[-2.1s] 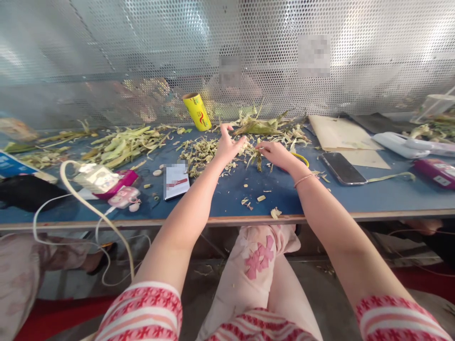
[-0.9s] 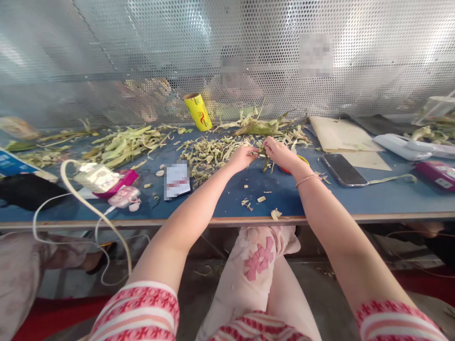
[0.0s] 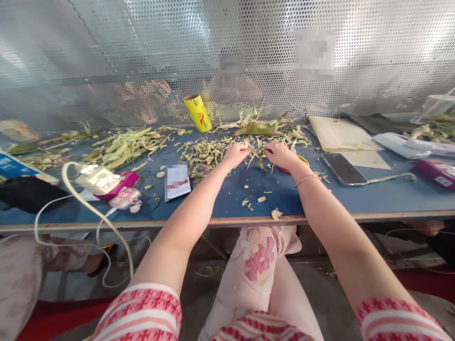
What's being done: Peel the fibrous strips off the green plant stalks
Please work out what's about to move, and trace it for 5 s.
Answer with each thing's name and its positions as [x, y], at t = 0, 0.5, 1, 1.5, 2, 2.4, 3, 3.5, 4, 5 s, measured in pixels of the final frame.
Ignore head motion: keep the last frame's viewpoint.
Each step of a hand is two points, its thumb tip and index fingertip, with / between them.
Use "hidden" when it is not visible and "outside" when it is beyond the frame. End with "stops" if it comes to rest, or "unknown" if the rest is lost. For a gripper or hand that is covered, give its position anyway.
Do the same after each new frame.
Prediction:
short green plant stalk: [260, 158] [263, 160] [259, 163] [259, 163] [253, 158] [254, 146] [247, 146] [230, 135] [218, 128] [233, 139]
left hand: [254, 148]/[241, 156] [245, 146]/[231, 146] [235, 144]/[230, 142] [221, 136]/[215, 126] [225, 135]/[225, 129] [250, 155]/[248, 146] [252, 143]/[245, 144] [235, 133]/[229, 137] [224, 129]/[220, 135] [244, 138]/[238, 141]
right hand: [264, 151]/[265, 158] [259, 149]/[268, 155] [269, 148]/[272, 153] [272, 145]/[273, 137] [254, 159]/[256, 158] [252, 153]/[256, 150] [258, 152]/[256, 152] [268, 156]/[268, 150] [264, 152]/[263, 154] [246, 165]/[242, 165]

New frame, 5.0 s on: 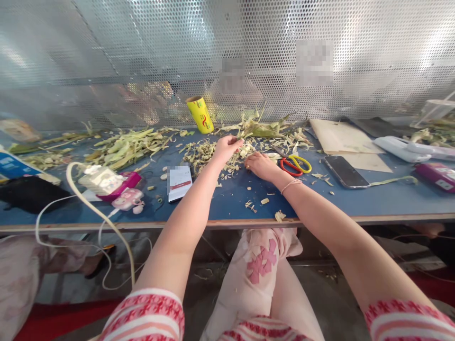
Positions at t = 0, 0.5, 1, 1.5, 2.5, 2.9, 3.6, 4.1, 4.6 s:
short green plant stalk: [237, 141] [241, 141] [243, 139] [246, 142] [255, 149] stops
left hand: [247, 140]/[241, 143] [247, 141]/[244, 145] [245, 140]/[244, 146] [246, 143]/[247, 148] [257, 151]/[256, 152] [256, 151]/[256, 150] stops
right hand: [248, 167]/[245, 167] [262, 146]/[261, 145] [263, 145]/[264, 144] [261, 148]/[263, 148] [257, 153]/[260, 150] stops

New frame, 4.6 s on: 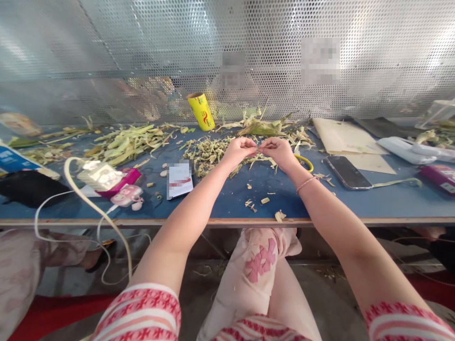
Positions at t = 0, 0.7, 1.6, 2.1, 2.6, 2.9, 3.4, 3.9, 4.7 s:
short green plant stalk: [257, 147] [258, 146] [242, 156] [252, 147] [257, 146] [260, 142] stops
left hand: [258, 149]/[256, 147] [258, 150]/[255, 146] [248, 163]/[238, 158] [255, 154]/[253, 149] [259, 155]/[259, 147] [265, 152]/[263, 145] [266, 151]/[261, 144] [265, 141]/[259, 142] [261, 141]/[256, 146]
right hand: [255, 150]/[261, 148] [256, 151]/[261, 148] [261, 148]/[263, 145] [262, 145]/[265, 143] [263, 144]/[264, 142] [264, 143]/[265, 142] [262, 141]/[265, 141] [259, 141]/[260, 140] [256, 145]/[264, 138]

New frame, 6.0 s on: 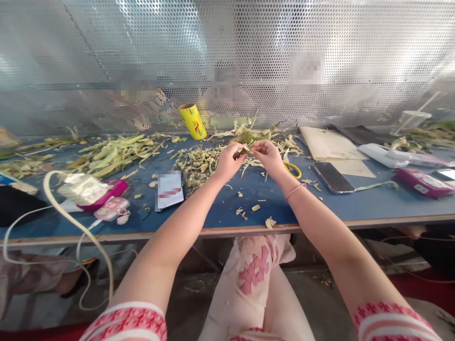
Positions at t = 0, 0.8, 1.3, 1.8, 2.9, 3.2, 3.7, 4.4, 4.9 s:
short green plant stalk: [245, 149] [248, 151] [248, 149] [248, 150] [245, 159] stops
left hand: [248, 155]/[246, 149] [254, 155]/[249, 152] [251, 149]/[247, 151] [250, 150]/[246, 151] [250, 159]/[243, 160] [251, 163]/[241, 164] [250, 169]/[241, 166] [249, 167]/[240, 165] [246, 165]/[242, 164]
right hand: [248, 151]/[254, 146] [249, 153]/[259, 150] [248, 154]/[258, 151] [249, 155]/[256, 152] [249, 158]/[245, 156] [247, 163]/[245, 163] stops

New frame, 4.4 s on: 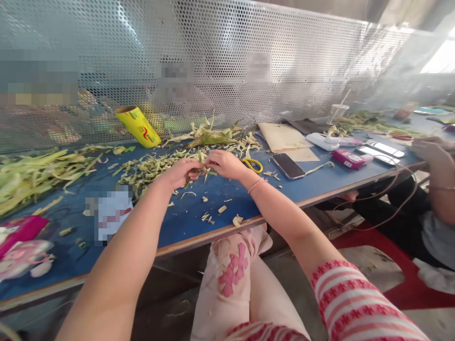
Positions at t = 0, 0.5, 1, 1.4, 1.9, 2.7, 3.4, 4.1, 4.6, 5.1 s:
short green plant stalk: [202, 162] [203, 160] [203, 160] [205, 162] [206, 162] [215, 162] [207, 156] [207, 158] [209, 157] [206, 157]
left hand: [209, 169]/[199, 169] [206, 167]/[203, 168] [206, 166]/[205, 169] [209, 164]/[202, 166] [206, 167]/[205, 168] [210, 164]/[214, 162] [205, 151]/[205, 158] [210, 163]/[209, 162] [206, 159]/[209, 159] [209, 165]/[208, 164]
right hand: [207, 164]/[207, 167] [206, 166]/[207, 168] [208, 166]/[208, 168] [208, 162]/[208, 167] [209, 166]/[210, 169] [212, 163]/[216, 162] [214, 153]/[210, 158] [213, 160]/[210, 165] [208, 156]/[215, 164] [207, 156]/[214, 162]

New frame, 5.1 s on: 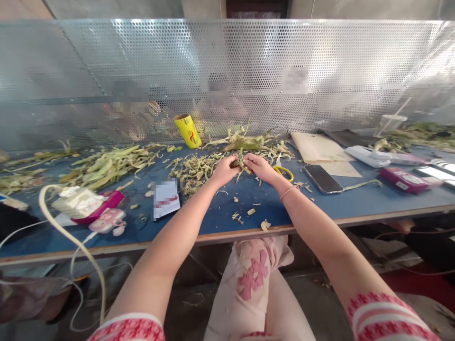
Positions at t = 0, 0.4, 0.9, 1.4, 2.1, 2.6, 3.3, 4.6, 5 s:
short green plant stalk: [240, 161] [242, 160] [240, 164] [242, 162] [241, 164] [241, 162] [246, 164] [228, 159] [227, 156]
left hand: [242, 169]/[241, 167] [245, 163]/[242, 167] [245, 167]/[241, 166] [246, 165]/[244, 166] [246, 166]/[244, 164] [245, 165]/[243, 164] [243, 167]/[245, 165] [234, 164]/[231, 165] [233, 161]/[230, 162]
right hand: [242, 160]/[247, 166] [244, 163]/[245, 168] [245, 164]/[252, 171] [244, 159]/[254, 168] [243, 159]/[254, 168] [243, 158]/[252, 168] [244, 161]/[254, 166] [257, 165]/[254, 162] [264, 158]/[264, 149]

